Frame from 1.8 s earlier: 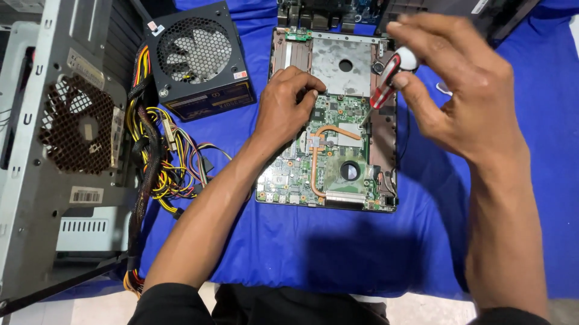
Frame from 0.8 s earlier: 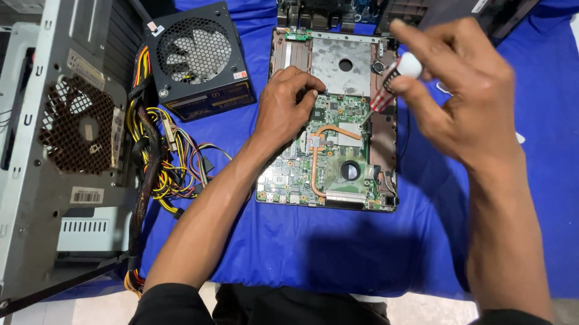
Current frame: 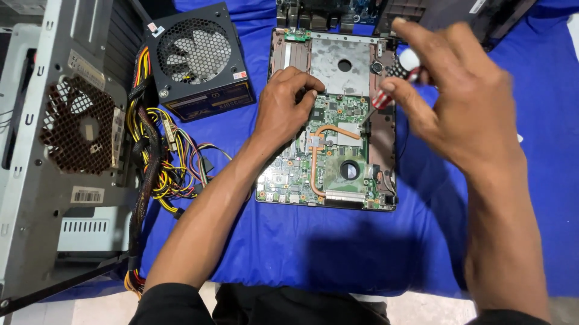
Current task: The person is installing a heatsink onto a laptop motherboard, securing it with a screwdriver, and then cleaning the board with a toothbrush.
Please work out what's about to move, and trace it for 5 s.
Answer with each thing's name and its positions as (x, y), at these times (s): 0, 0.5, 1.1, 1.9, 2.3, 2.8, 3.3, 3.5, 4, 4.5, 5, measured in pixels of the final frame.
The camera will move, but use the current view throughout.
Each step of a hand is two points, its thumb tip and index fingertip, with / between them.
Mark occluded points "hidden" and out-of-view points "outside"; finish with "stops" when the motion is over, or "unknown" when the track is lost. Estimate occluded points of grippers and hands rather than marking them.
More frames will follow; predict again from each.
right hand: (388, 83)/(398, 24) (403, 68)/(401, 38) (405, 71)/(402, 31) (388, 70)/(393, 34) (401, 75)/(384, 40) (387, 70)/(387, 48) (405, 84)/(378, 44) (381, 72)/(383, 35) (378, 85)/(373, 32) (405, 75)/(388, 33) (396, 64)/(396, 39)

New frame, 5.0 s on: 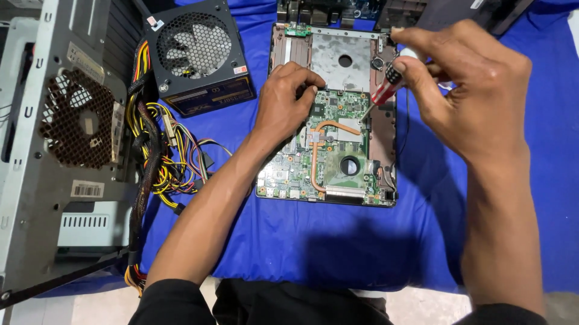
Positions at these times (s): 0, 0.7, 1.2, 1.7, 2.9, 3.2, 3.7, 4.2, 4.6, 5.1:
red and white screwdriver: (385, 89) (384, 85) (460, 93) (439, 155) stops
white and purple toothbrush: (446, 86) (446, 86) (446, 86) (481, 103) (418, 122) (414, 135) (376, 155) (396, 118) (346, 104) (297, 90)
left hand: (309, 90)/(320, 87) (310, 89)/(320, 86) (309, 89)/(320, 86) (311, 89)/(321, 85) (282, 123)/(291, 105) (280, 124)/(289, 107) (280, 121)/(291, 105) (280, 124)/(291, 106) (279, 123)/(284, 96) (275, 120)/(267, 90)
right hand: (401, 58)/(401, 32) (400, 63)/(404, 25) (465, 73)/(486, 15) (478, 106)/(488, 86) (432, 133)/(428, 124) (426, 149)/(423, 136) (378, 174)/(383, 171) (412, 129)/(411, 119) (362, 108)/(357, 98) (323, 101)/(307, 96)

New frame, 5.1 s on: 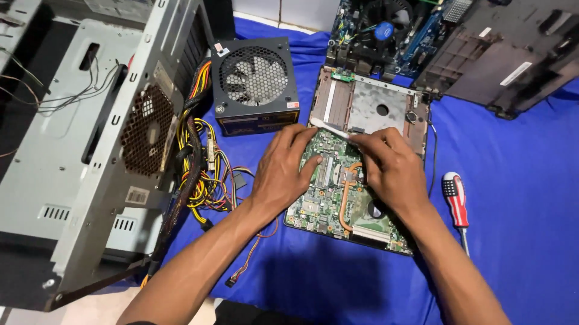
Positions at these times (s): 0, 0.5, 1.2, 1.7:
white and purple toothbrush: (346, 136) (356, 155) (354, 177) (365, 213)
left hand: (317, 157)/(315, 130) (300, 151)/(309, 134) stops
right hand: (363, 148)/(351, 141) (372, 162)/(363, 154) (377, 184)/(362, 175) (389, 234)/(375, 215)

